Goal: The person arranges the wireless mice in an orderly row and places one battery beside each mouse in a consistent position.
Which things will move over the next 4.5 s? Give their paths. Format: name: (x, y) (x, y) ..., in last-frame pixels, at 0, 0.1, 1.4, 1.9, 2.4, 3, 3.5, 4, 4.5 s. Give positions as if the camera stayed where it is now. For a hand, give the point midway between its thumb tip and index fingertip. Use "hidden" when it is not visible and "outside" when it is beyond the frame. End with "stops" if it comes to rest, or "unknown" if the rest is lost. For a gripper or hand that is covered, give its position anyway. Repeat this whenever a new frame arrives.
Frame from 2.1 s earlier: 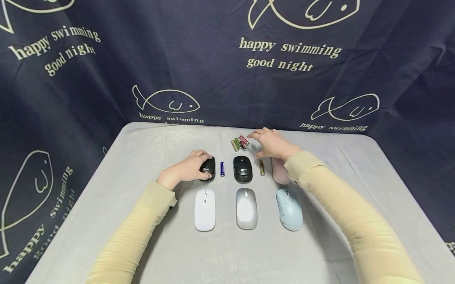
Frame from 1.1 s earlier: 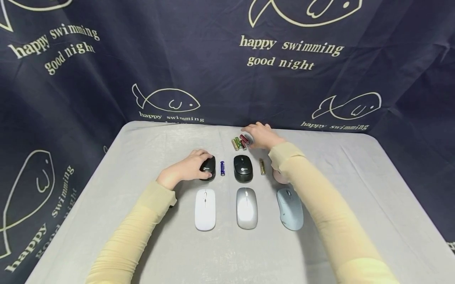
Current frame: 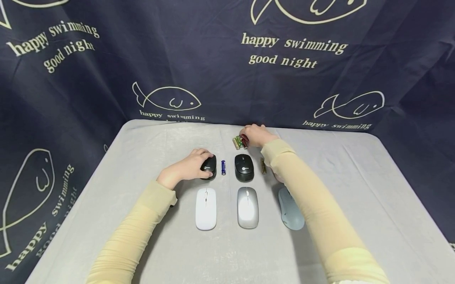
red battery: (245, 139) (245, 139) (256, 134) (263, 132) (271, 133) (285, 136) (300, 142) (308, 149) (309, 156)
right hand: (249, 141) (249, 141) (260, 138) (266, 136) (274, 136) (289, 139) (303, 143) (312, 151) (313, 157)

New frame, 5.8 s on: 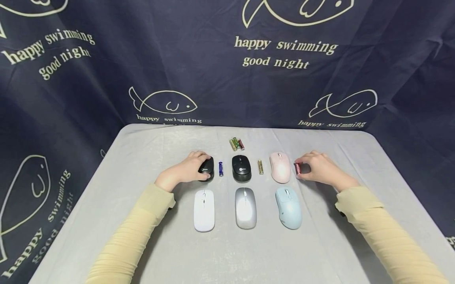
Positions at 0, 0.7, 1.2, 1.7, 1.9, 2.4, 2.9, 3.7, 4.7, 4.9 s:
right hand: (302, 171) (302, 171) (302, 168) (300, 160) (297, 156) (286, 149) (275, 145) (261, 142) (249, 141) (249, 142)

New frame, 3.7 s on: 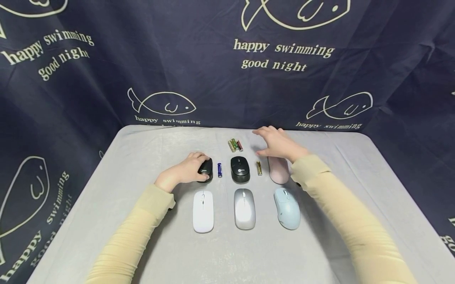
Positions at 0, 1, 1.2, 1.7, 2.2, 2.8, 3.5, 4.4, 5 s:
right hand: (259, 143) (248, 142) (248, 143) (244, 145) (242, 147) (242, 146) (245, 145) (248, 141) (245, 145)

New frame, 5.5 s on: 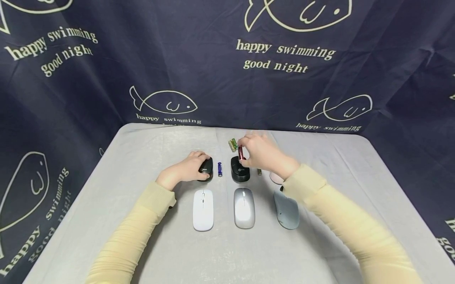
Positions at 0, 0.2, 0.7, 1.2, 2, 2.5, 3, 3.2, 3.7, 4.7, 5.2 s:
red battery: (240, 153) (239, 159) (235, 174) (231, 186) (225, 202) stops
right hand: (244, 154) (243, 160) (237, 175) (234, 187) (228, 204) (226, 207) (226, 208) (226, 208) (225, 207) (232, 189) (236, 170)

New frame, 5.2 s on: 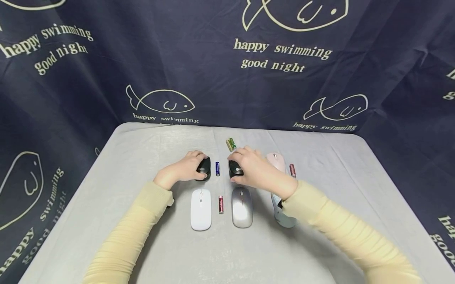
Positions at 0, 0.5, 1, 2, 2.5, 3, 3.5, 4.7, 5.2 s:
green battery: (232, 144) (232, 144) (232, 144) (232, 144) (232, 144) (232, 144) (233, 142) (239, 138) (246, 135)
right hand: (234, 169) (237, 157) (238, 147) (237, 139) (237, 140) (237, 142) (237, 145) (243, 139) (249, 137)

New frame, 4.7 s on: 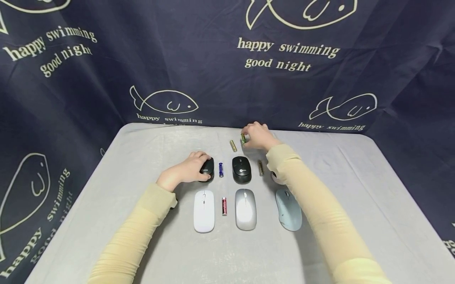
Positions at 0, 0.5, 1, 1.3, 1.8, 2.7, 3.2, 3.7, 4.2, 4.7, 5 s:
green battery: (243, 139) (250, 136) (253, 135) (256, 135) (259, 138) (266, 152) (267, 165) (269, 179) (269, 191) (266, 201) (265, 203)
right hand: (247, 140) (253, 138) (257, 137) (259, 137) (262, 140) (270, 152) (273, 166) (274, 179) (274, 191) (272, 202) (271, 205)

